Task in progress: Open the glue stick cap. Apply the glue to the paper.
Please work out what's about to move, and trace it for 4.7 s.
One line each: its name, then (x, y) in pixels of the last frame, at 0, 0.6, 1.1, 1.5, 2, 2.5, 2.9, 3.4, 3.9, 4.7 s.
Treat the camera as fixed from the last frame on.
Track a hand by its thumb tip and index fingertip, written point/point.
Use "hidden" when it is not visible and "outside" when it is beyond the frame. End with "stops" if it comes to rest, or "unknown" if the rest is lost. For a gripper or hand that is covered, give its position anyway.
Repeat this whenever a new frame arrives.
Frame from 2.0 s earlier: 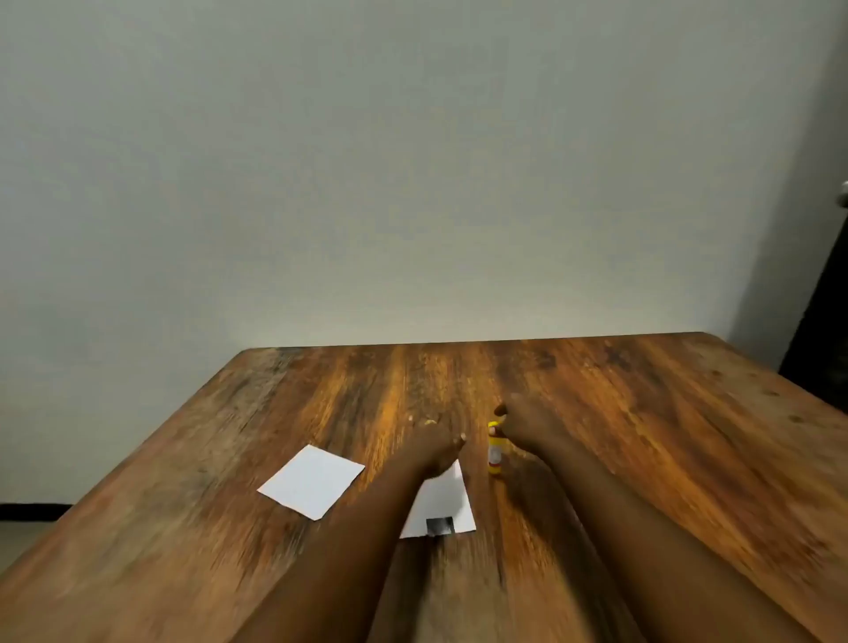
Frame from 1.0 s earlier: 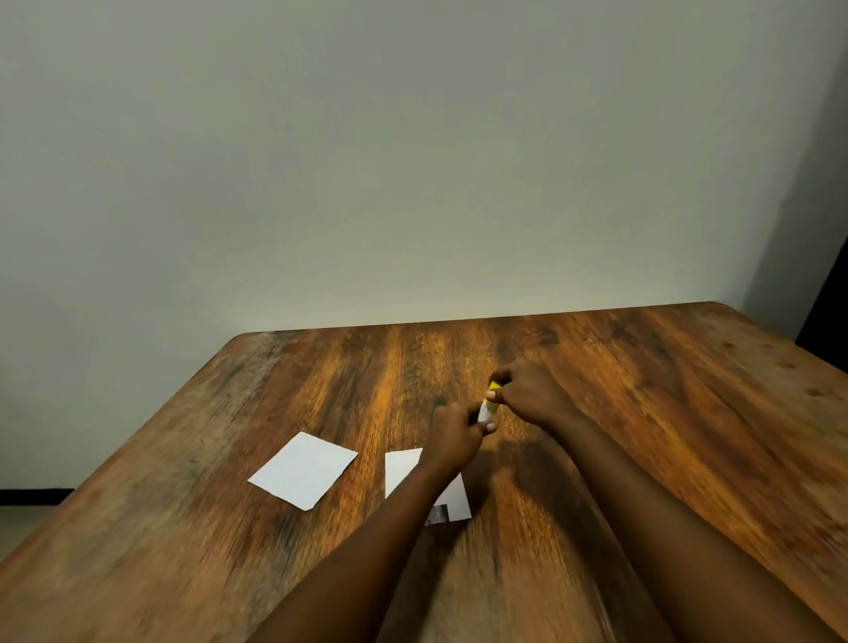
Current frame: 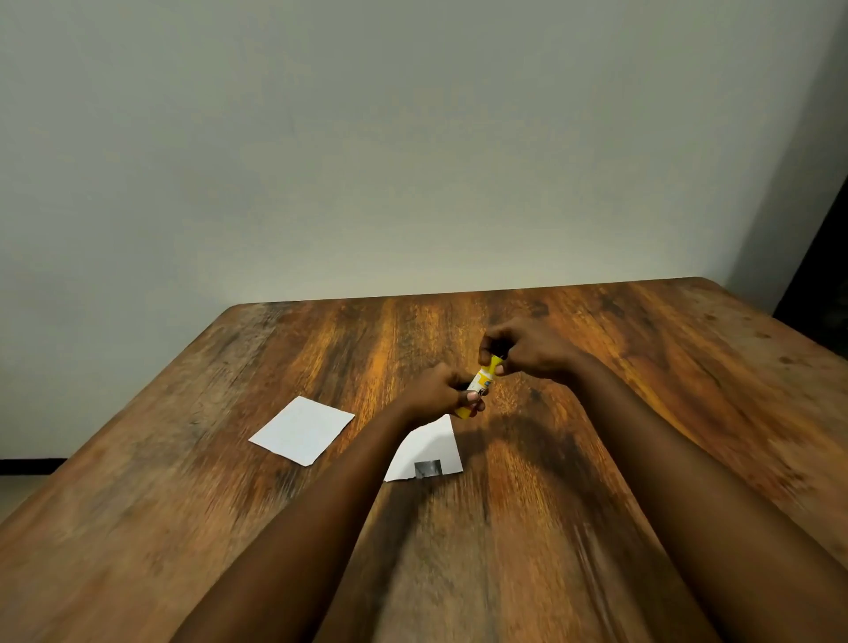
glue stick: (476, 388) (466, 390) (464, 377) (475, 353) (470, 338) (470, 330) (474, 336) (469, 337) (468, 333) (443, 323)
yellow glue stick cap: (493, 365) (520, 386) (518, 415) hidden hidden hidden hidden hidden hidden hidden
left hand: (472, 395)/(479, 393) (465, 396)/(471, 384) (469, 372)/(477, 371) (479, 347)/(471, 337) (472, 331)/(470, 328) (469, 322)/(466, 316) (472, 329)/(473, 323) (464, 328)/(466, 321) (466, 326)/(470, 321) (443, 316)/(445, 309)
right hand: (500, 365)/(486, 366) (516, 387)/(513, 377) (518, 426)/(515, 395) (468, 384)/(477, 370) (480, 358)/(466, 365) (477, 355)/(478, 348) (489, 344)/(479, 348) (482, 337)/(458, 361) (475, 345)/(471, 367) (448, 343)/(448, 342)

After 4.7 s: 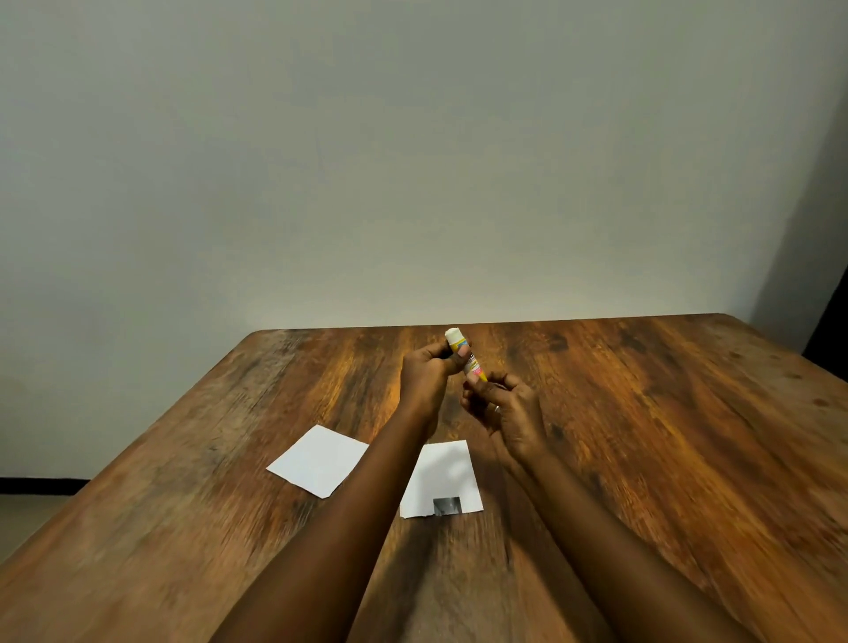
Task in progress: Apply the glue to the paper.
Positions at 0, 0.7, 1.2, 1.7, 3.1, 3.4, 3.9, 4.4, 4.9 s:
glue stick: (466, 357) (471, 356) (469, 357) (459, 350) (453, 415) (433, 424) (426, 426) stops
white paper with dark printed patch: (440, 477) (440, 477) (440, 477) (440, 477) (440, 477) (436, 475) (432, 477) (425, 466) (425, 467)
left hand: (466, 350)/(467, 342) (471, 350)/(475, 343) (468, 353)/(471, 342) (462, 348)/(464, 341) (407, 462)/(408, 449) (410, 460)/(411, 454) (409, 462)/(410, 454) (401, 458)/(405, 451) (404, 461)/(405, 450)
right hand: (470, 377)/(471, 376) (485, 377)/(472, 379) (480, 384)/(475, 378) (471, 373)/(472, 372) (452, 411)/(453, 414) (428, 417)/(429, 419) (424, 423)/(424, 433) (418, 423)/(418, 431) (419, 421)/(418, 429)

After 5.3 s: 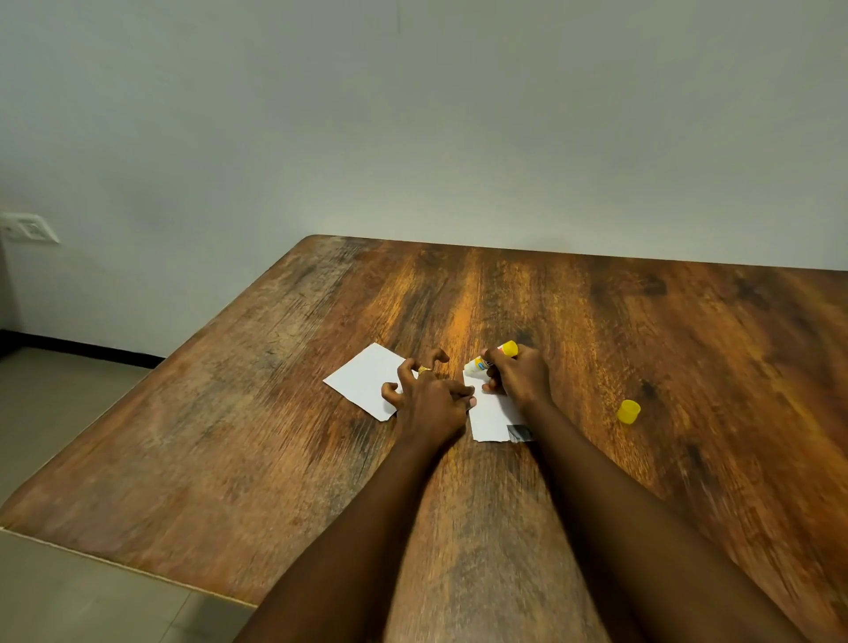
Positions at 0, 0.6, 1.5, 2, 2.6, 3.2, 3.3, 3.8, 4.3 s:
glue stick: (490, 358) (488, 358) (506, 359) (533, 359) (556, 360) (550, 366) (557, 360) (541, 352) (536, 350)
white paper with dark printed patch: (494, 407) (495, 407) (501, 405) (508, 406) (509, 406) (508, 402) (510, 402) stops
left hand: (469, 395)/(467, 385) (468, 394)/(465, 382) (466, 392)/(464, 381) (466, 394)/(464, 382) (463, 395)/(464, 383) (463, 382)/(466, 377) (481, 380)/(485, 371) (509, 389)/(502, 379) (507, 389)/(501, 375)
right hand: (489, 355)/(489, 365) (487, 357)/(485, 366) (504, 354)/(506, 364) (528, 355)/(531, 364) (553, 357)/(551, 369) (543, 361)/(540, 375) (551, 354)/(545, 366) (534, 349)/(536, 358) (529, 348)/(532, 356)

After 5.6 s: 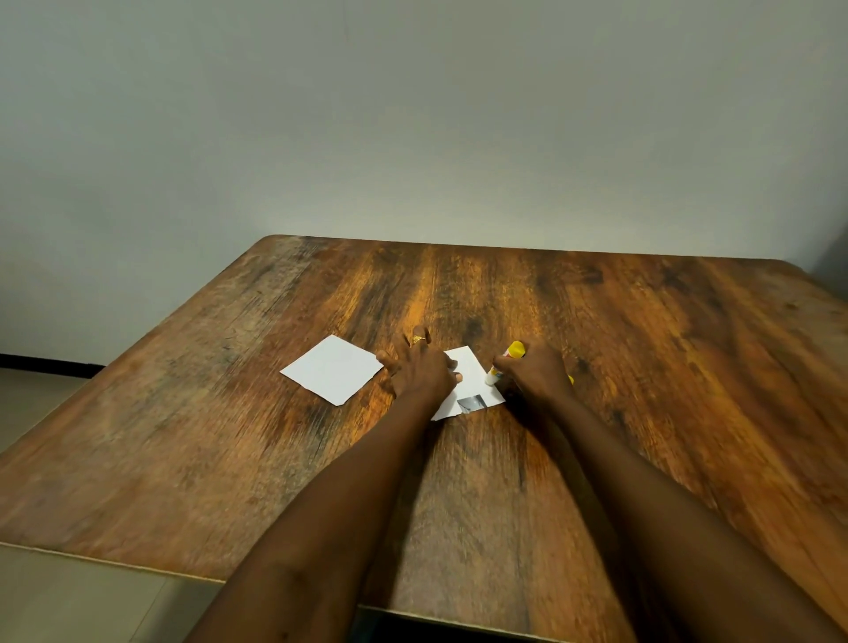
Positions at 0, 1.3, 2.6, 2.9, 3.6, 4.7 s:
glue stick: (505, 363) (530, 351) (495, 343) (495, 345) (498, 368) (515, 369)
left hand: (457, 372)/(451, 359) (452, 371)/(435, 357) (474, 379)/(466, 364) (474, 379)/(466, 365) (474, 379)/(466, 366) (468, 376)/(453, 362)
right hand: (496, 362)/(508, 372) (520, 355)/(520, 362) (492, 339)/(495, 352) (492, 343)/(498, 355) (494, 367)/(504, 381) (504, 367)/(513, 384)

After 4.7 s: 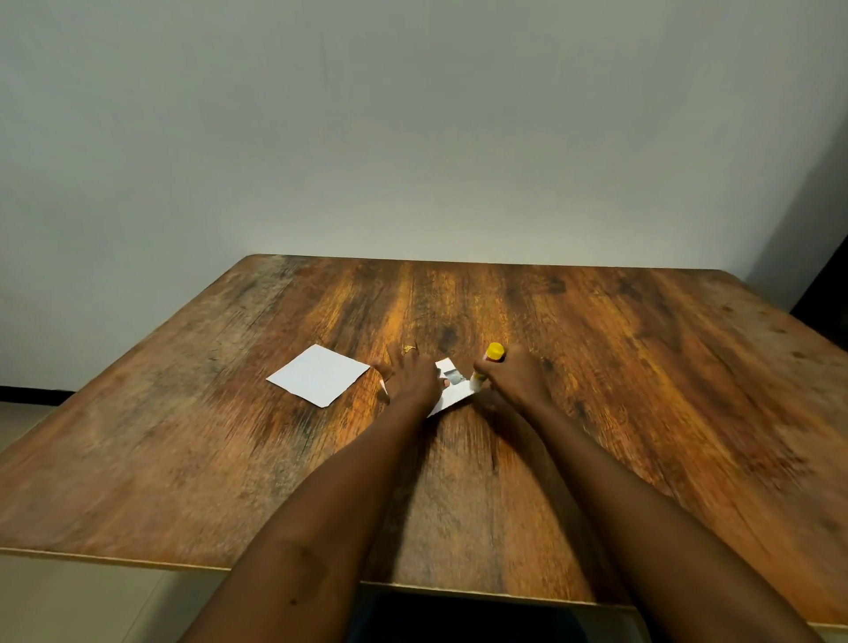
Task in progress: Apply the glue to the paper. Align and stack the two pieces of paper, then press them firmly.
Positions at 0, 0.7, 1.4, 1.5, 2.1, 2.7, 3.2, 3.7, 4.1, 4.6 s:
glue stick: (486, 366) (485, 358) (478, 355) (477, 356) (475, 365) (478, 390) (514, 373) (564, 373) stops
white paper with dark printed patch: (443, 386) (445, 404) (447, 399) (447, 399) (448, 402) (451, 407) (455, 405) (441, 392) stops
left hand: (444, 376)/(431, 365) (456, 391)/(457, 378) (453, 386)/(451, 373) (453, 386)/(451, 373) (452, 388)/(449, 374) (452, 389)/(452, 375) (452, 388)/(451, 375) (453, 376)/(456, 365) (453, 369)/(441, 362) (382, 375)/(383, 370)
right hand: (476, 365)/(485, 379) (483, 354)/(482, 366) (475, 351)/(478, 364) (471, 352)/(477, 364) (470, 365)/(477, 376) (470, 392)/(485, 398) (506, 379)/(505, 382) (549, 380)/(567, 363) (546, 396)/(565, 368) (463, 371)/(484, 348)

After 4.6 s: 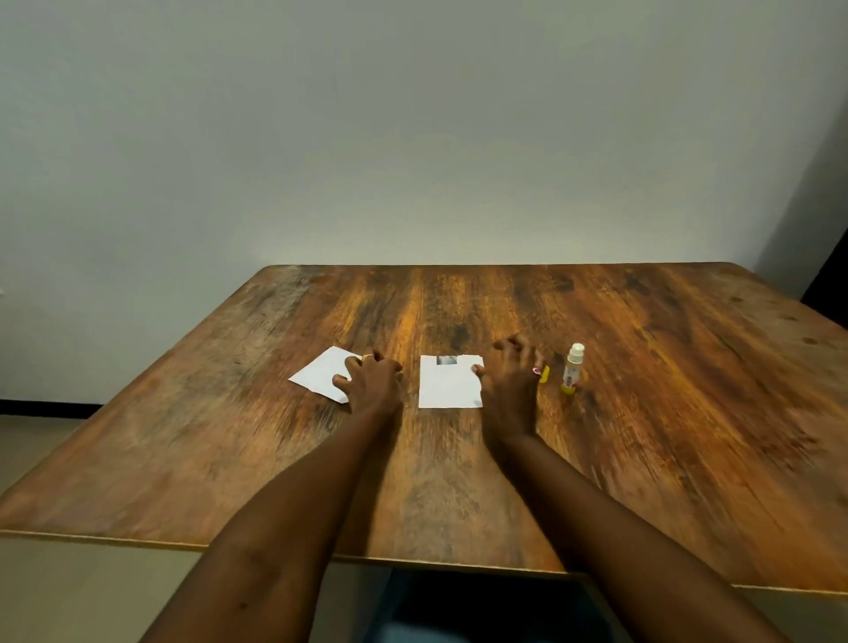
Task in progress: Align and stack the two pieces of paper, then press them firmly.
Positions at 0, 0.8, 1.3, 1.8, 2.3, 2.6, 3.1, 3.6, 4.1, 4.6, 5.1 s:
plain white paper: (330, 373) (341, 373) (371, 338) (418, 317) (445, 333) (451, 354) (454, 367) stops
left hand: (398, 371)/(399, 366) (341, 374)/(311, 364) (352, 327)/(346, 325) (370, 320)/(376, 328) (418, 343)/(415, 341) (420, 361)/(417, 363) (422, 369)/(417, 369) (422, 372)/(415, 374) stops
right hand: (475, 364)/(495, 342) (369, 392)/(361, 388) (405, 307)/(394, 335) (445, 313)/(441, 313) (470, 340)/(472, 341) (477, 358)/(481, 356) (482, 367)/(486, 369) stops

